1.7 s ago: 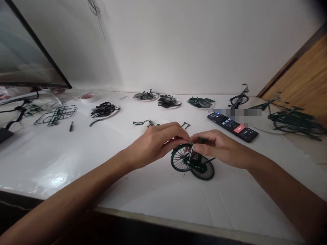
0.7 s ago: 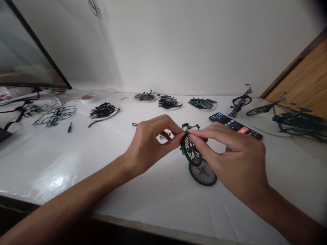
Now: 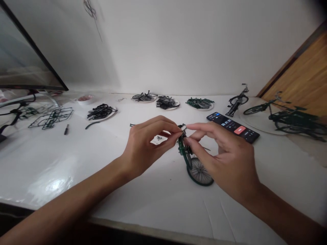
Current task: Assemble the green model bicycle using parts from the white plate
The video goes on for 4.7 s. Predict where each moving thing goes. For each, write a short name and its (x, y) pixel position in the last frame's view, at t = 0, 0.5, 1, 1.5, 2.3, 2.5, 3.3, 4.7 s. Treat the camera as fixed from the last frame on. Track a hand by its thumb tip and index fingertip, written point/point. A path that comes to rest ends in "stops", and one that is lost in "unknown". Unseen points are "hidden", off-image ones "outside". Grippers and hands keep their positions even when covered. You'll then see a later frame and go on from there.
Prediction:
green model bicycle frame with rear wheel: (186, 148) (181, 138) (184, 146) (186, 138) (188, 133) (188, 132) (192, 124) (192, 126)
left hand: (180, 136)/(183, 136) (175, 127)/(178, 126) (179, 134)/(185, 131) (170, 126)/(174, 125) (175, 126)/(174, 123) (182, 136)/(179, 130) (178, 129)/(165, 125) (172, 119)/(170, 126)
right hand: (189, 138)/(187, 127) (190, 143)/(189, 125) (192, 128)/(186, 126) (195, 128)/(196, 136) (199, 123)/(199, 130) (200, 121)/(200, 128) (189, 129)/(187, 127) (185, 135)/(180, 121)

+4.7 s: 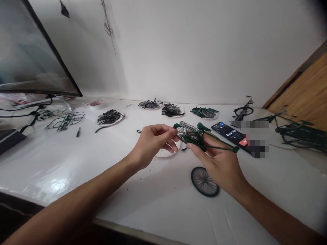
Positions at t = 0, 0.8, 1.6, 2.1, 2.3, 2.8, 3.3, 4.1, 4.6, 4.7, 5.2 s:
green model bicycle frame with rear wheel: (197, 137) (197, 137) (198, 138) (199, 137) (202, 140) (205, 149) (213, 156) (211, 149) (186, 127) (190, 133) (191, 138)
left hand: (179, 129)/(176, 135) (178, 131)/(176, 137) (178, 133)/(177, 130) (180, 133)/(182, 135) (183, 140)/(186, 133) (184, 149)/(189, 137) (188, 153)/(197, 142) (192, 155)/(196, 142) (173, 132)/(176, 126) (175, 137)/(180, 130) (181, 143)/(184, 134)
right hand: (190, 145)/(185, 131) (191, 145)/(184, 139) (192, 146)/(189, 150) (194, 146)/(189, 147) (194, 147)/(190, 138) (198, 150)/(192, 137) (196, 155)/(201, 142) (195, 155)/(197, 147) (211, 124)/(196, 127) (212, 124)/(194, 128) (194, 136)/(190, 130)

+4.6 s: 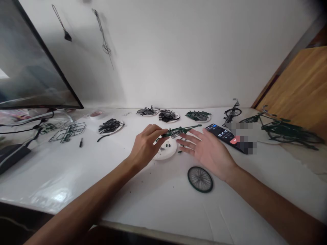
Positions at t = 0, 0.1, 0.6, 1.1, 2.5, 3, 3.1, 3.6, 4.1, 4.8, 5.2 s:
green model bicycle frame with rear wheel: (179, 131) (183, 136) (184, 141) (182, 148) (183, 150) (184, 151) (184, 153) (184, 159) (184, 159) (184, 160) (183, 162)
left hand: (168, 137)/(170, 131) (170, 140)/(173, 134) (176, 146)/(177, 138) (175, 147)/(178, 144) (176, 148)/(176, 144) (181, 155)/(182, 153) (182, 157)/(182, 155) (181, 155)/(184, 155) (183, 158)/(183, 152) (185, 160)/(185, 153) (182, 160)/(185, 155)
right hand: (200, 127)/(188, 130) (200, 127)/(186, 132) (187, 138)/(183, 133) (183, 143)/(180, 138) (181, 145)/(179, 141) (181, 145)/(179, 141) (181, 147)/(179, 142) (180, 148)/(176, 149) (180, 147)/(174, 148) (180, 148)/(174, 150) (179, 150)/(175, 153)

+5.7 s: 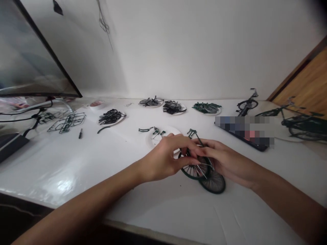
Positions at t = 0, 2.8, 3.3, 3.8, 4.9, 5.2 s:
green model bicycle frame with rear wheel: (196, 159) (175, 186) stops
small dark bicycle part: hidden hidden hidden hidden (142, 168) (144, 178)
left hand: (202, 164)/(202, 158) (140, 165)/(146, 158) (143, 155)/(149, 150) (165, 130)/(170, 132) (144, 171)/(150, 166) (150, 178)/(156, 179)

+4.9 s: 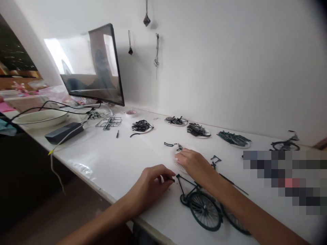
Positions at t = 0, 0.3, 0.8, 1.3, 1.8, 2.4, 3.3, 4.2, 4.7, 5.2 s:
small dark bicycle part: (169, 178) (171, 188) (179, 193) (187, 202) hidden hidden hidden hidden hidden hidden
left hand: (170, 182)/(176, 179) (176, 190)/(182, 193) (184, 197)/(188, 200) (189, 204)/(190, 205) (186, 206)/(189, 207) (185, 204)/(192, 187) (188, 205)/(195, 187) (188, 206)/(187, 180) (191, 190)/(193, 192) (192, 193)/(192, 191)
right hand: (182, 159)/(181, 166) (185, 160)/(180, 165) (188, 169)/(188, 177) (200, 190)/(198, 192) (195, 196)/(192, 201) (195, 200)/(185, 203) (193, 199)/(187, 203) (195, 201)/(190, 204) (198, 190)/(198, 186) (216, 175)/(216, 174)

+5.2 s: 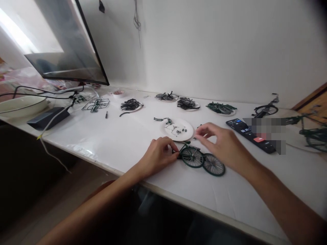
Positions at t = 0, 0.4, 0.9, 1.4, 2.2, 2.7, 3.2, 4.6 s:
small black screwdriver: (209, 140) (207, 137) (183, 144) (180, 145) stops
right hand: (198, 136)/(198, 136) (208, 138)/(205, 135) (187, 143)/(183, 140) (185, 143)/(180, 139) (185, 143)/(181, 139) (185, 141)/(178, 137) (183, 142)/(178, 140) (180, 141)/(177, 137)

